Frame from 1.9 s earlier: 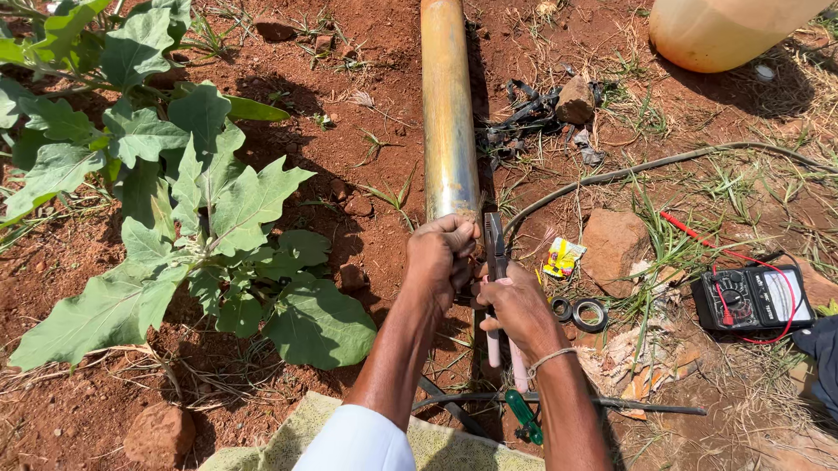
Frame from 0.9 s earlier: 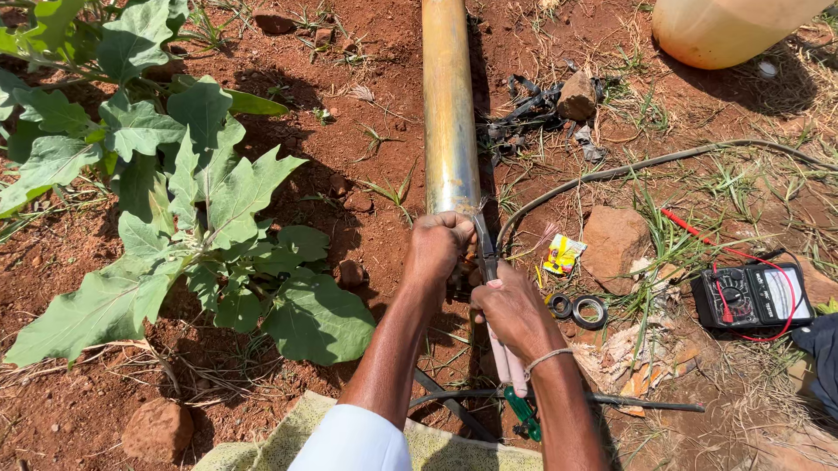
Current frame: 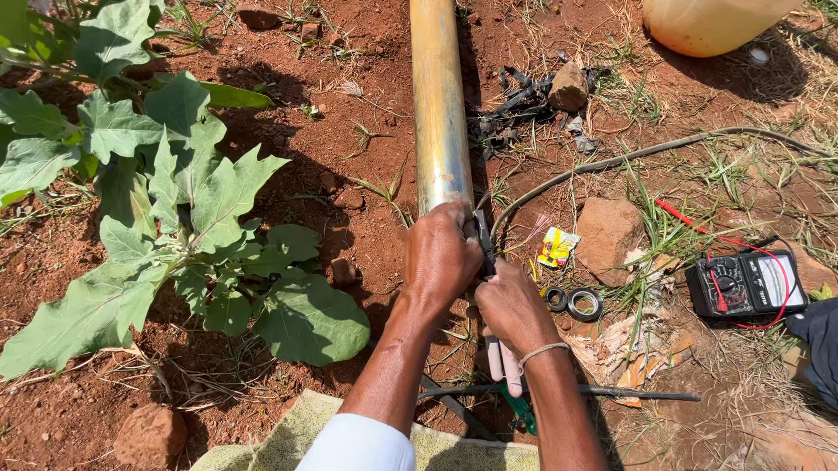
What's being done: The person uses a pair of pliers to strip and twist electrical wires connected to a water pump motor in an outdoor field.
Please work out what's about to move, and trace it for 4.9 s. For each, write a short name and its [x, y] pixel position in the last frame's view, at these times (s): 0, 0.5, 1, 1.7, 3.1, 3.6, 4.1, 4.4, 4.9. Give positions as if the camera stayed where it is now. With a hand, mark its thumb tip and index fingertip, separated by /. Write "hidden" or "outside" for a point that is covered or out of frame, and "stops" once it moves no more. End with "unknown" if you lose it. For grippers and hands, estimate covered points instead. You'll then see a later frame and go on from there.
pink-handled pliers: [494, 290] [520, 282] [496, 292] [491, 287] [500, 291] [499, 277] [495, 300] [495, 300] [509, 298]
thin coloured electrical wires: [477, 216] [479, 225] [479, 220] [469, 215] [474, 216] [487, 240] [481, 221] stops
left hand: [463, 237]/[468, 215] [472, 249]/[469, 232] [467, 244]/[477, 220] [464, 217]/[471, 225] [456, 243]/[464, 220] [480, 263]/[477, 241] [460, 248]/[472, 220] [462, 253]/[472, 225] [464, 254]/[475, 231]
right hand: [483, 288]/[482, 293] [504, 274]/[504, 274] [481, 284]/[474, 291] [477, 291]/[475, 287] [486, 291]/[481, 290] [493, 269]/[483, 274] [479, 293]/[481, 300] [484, 297]/[485, 300] [493, 295]/[492, 290]

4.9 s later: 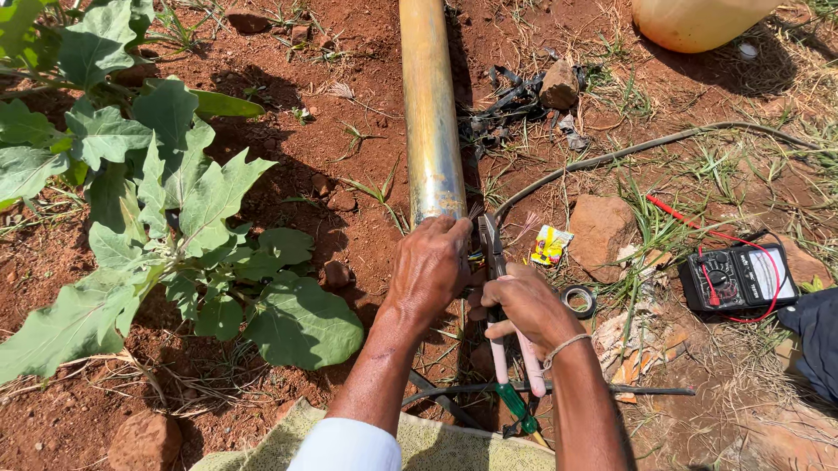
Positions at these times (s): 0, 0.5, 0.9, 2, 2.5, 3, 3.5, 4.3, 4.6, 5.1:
pink-handled pliers: [500, 294] [496, 299] [494, 288] [482, 285] [486, 280] [477, 288] [496, 278] [500, 282] [476, 291] [481, 293]
thin coloured electrical wires: [473, 218] [473, 220] [468, 214] [458, 228] [469, 235] [457, 216] [460, 237] [463, 222] stops
left hand: [454, 251]/[464, 228] [457, 255]/[471, 222] [451, 226]/[457, 218] [447, 219]/[449, 235] [460, 228]/[463, 235] [453, 220]/[460, 227] [453, 234]/[458, 234] [454, 225]/[459, 236] stops
right hand: [484, 292]/[483, 286] [479, 295]/[481, 295] [483, 292]/[481, 289] [468, 286]/[460, 276] [475, 272]/[473, 268] [460, 294]/[460, 288] [483, 273]/[478, 264] [487, 268]/[483, 263] [457, 290]/[459, 288] [465, 289]/[466, 288]

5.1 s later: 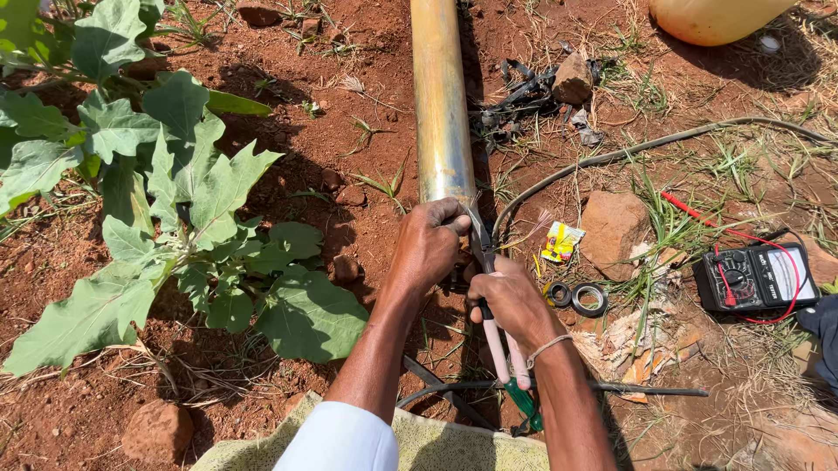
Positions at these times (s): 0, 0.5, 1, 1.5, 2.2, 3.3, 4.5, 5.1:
pink-handled pliers: [490, 290] [485, 289] [491, 266] [523, 309] [473, 326] stops
thin coloured electrical wires: [471, 213] [470, 211] [476, 224] [468, 228] [478, 251] [477, 225] [476, 232] [482, 235]
left hand: [464, 218]/[465, 223] [465, 216]/[468, 218] [468, 225]/[472, 221] [463, 226]/[465, 223] [457, 260]/[454, 242] [468, 244]/[469, 226] [483, 244]/[476, 236] [473, 252]/[474, 234]
right hand: [473, 287]/[474, 285] [469, 285]/[470, 285] [480, 261]/[479, 260] [518, 291]/[521, 296] [534, 286]/[535, 275] [486, 237]/[485, 233] [501, 243]/[498, 246] [495, 234]/[493, 244]

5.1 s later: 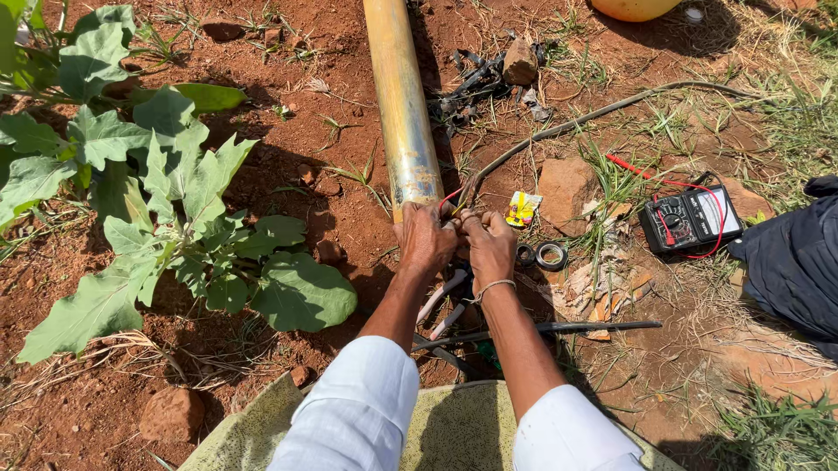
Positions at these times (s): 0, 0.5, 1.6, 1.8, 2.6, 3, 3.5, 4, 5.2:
left hand: [448, 228]/[448, 213] [453, 224]/[452, 215] [454, 221]/[454, 219] [456, 220]/[455, 219] [448, 225]/[448, 217] [454, 222]/[457, 218] [450, 221]/[461, 217] [457, 218]/[458, 218] [458, 212]/[458, 210]
right hand: [465, 210]/[465, 218] [469, 228]/[467, 229] [509, 215]/[486, 220] [469, 224]/[465, 226] [596, 236]/[563, 231] [483, 220]/[475, 223] [466, 225]/[465, 222] [470, 220]/[467, 221] [470, 217]/[464, 217]

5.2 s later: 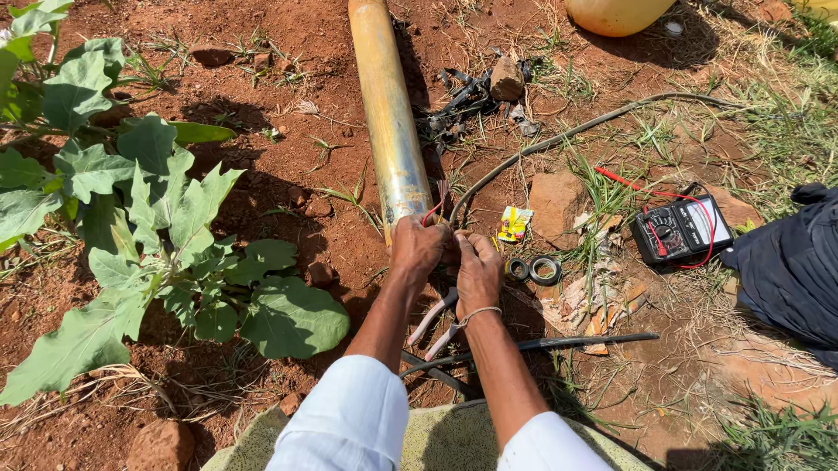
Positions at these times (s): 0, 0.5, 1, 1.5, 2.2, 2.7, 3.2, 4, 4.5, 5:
left hand: [446, 229]/[447, 228] [433, 191]/[436, 194] [458, 246]/[445, 215] [448, 233]/[451, 233] [447, 228]/[446, 227] [443, 227]/[444, 225] [443, 224]/[442, 223] [444, 222]/[443, 227] [441, 226]/[442, 225] [440, 214]/[443, 215]
right hand: [459, 234]/[453, 235] [473, 239]/[472, 237] [510, 241]/[503, 230] [457, 236]/[457, 236] [460, 238]/[457, 234] [461, 229]/[458, 228] [461, 227]/[459, 227] [459, 229]/[455, 236] [457, 233]/[453, 240] [459, 237]/[449, 239]

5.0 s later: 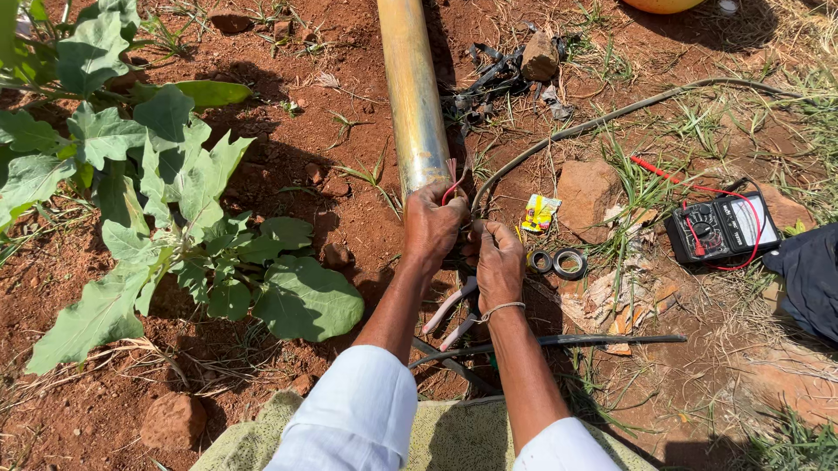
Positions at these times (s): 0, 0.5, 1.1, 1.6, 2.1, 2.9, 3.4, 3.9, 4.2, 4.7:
thin coloured electrical wires: [457, 199] [451, 201] [465, 203] [476, 205] [465, 205] [467, 204] [468, 203] [471, 199] [466, 210] [468, 197]
left hand: [462, 200]/[465, 202] [453, 196]/[456, 195] [452, 212]/[466, 206] [477, 216]/[480, 207] [464, 213]/[471, 214] [467, 210]/[472, 207] [473, 205]/[472, 202] [468, 196]/[469, 196] [448, 194]/[447, 187] [473, 204]/[476, 200]
right hand: [480, 225]/[469, 227] [477, 226]/[472, 230] [698, 255]/[653, 237] [497, 206]/[492, 195] [484, 204]/[481, 200] [493, 202]/[487, 199] [490, 204]/[483, 199] stops

